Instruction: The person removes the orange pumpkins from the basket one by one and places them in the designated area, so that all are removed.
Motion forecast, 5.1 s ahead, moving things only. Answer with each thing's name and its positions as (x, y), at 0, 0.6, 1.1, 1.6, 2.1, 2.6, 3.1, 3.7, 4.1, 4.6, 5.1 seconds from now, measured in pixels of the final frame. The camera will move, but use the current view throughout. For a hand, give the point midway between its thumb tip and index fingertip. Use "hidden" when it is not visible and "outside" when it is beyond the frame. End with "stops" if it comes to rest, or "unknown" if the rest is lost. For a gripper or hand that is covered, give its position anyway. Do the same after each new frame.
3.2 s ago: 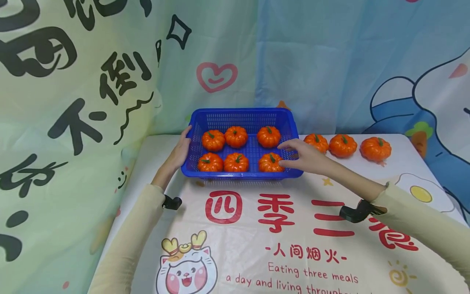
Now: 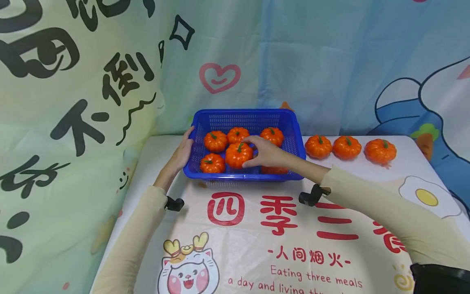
small orange pumpkin: (239, 155) (259, 154) (262, 172) (266, 193) (274, 204) (302, 199) (322, 171) stops
right hand: (248, 154) (269, 151) (273, 169) (277, 189) (284, 198) (310, 195) (328, 170) stops

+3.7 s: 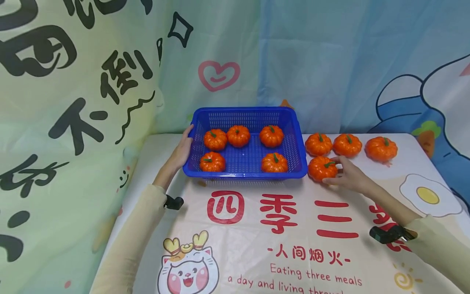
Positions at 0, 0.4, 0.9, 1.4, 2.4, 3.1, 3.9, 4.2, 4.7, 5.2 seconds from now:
right hand: (329, 169) (329, 169) (328, 170) (329, 170) (332, 164) (294, 154) (257, 138) (248, 132) (244, 135) (244, 134)

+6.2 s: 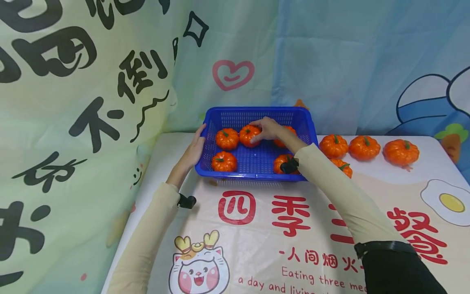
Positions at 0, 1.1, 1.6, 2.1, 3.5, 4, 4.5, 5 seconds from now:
small orange pumpkin: (250, 136) (268, 134) (281, 161) (299, 170) (373, 174) stops
right hand: (255, 133) (275, 133) (289, 157) (306, 166) (377, 171) (377, 171) (377, 172) (382, 167)

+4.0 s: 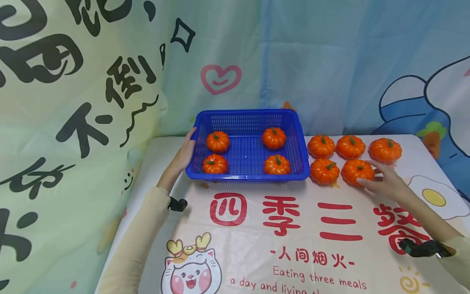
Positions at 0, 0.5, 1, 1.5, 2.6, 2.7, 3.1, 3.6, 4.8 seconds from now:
right hand: (362, 169) (363, 170) (367, 165) (341, 164) (280, 173) (274, 171) (252, 160) (232, 138) (225, 139)

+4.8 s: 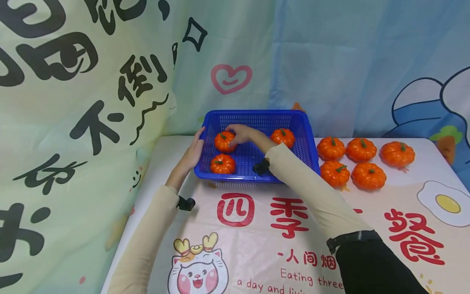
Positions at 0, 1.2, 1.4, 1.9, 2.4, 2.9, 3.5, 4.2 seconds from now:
small orange pumpkin: (225, 142) (234, 136) (243, 138) (253, 152) (266, 188) (282, 195) (340, 159) (405, 167)
right hand: (233, 139) (243, 132) (252, 135) (263, 150) (276, 184) (290, 189) (350, 156) (414, 165)

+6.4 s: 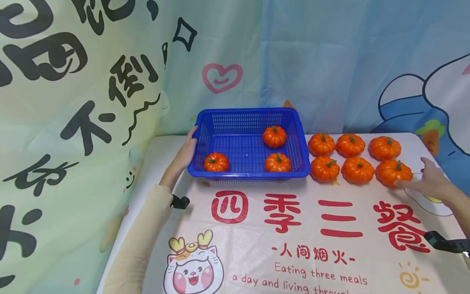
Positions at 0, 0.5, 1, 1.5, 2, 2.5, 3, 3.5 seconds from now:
right hand: (409, 167) (384, 155) (327, 167) (302, 170) (269, 160) (241, 153) (225, 155) (222, 160)

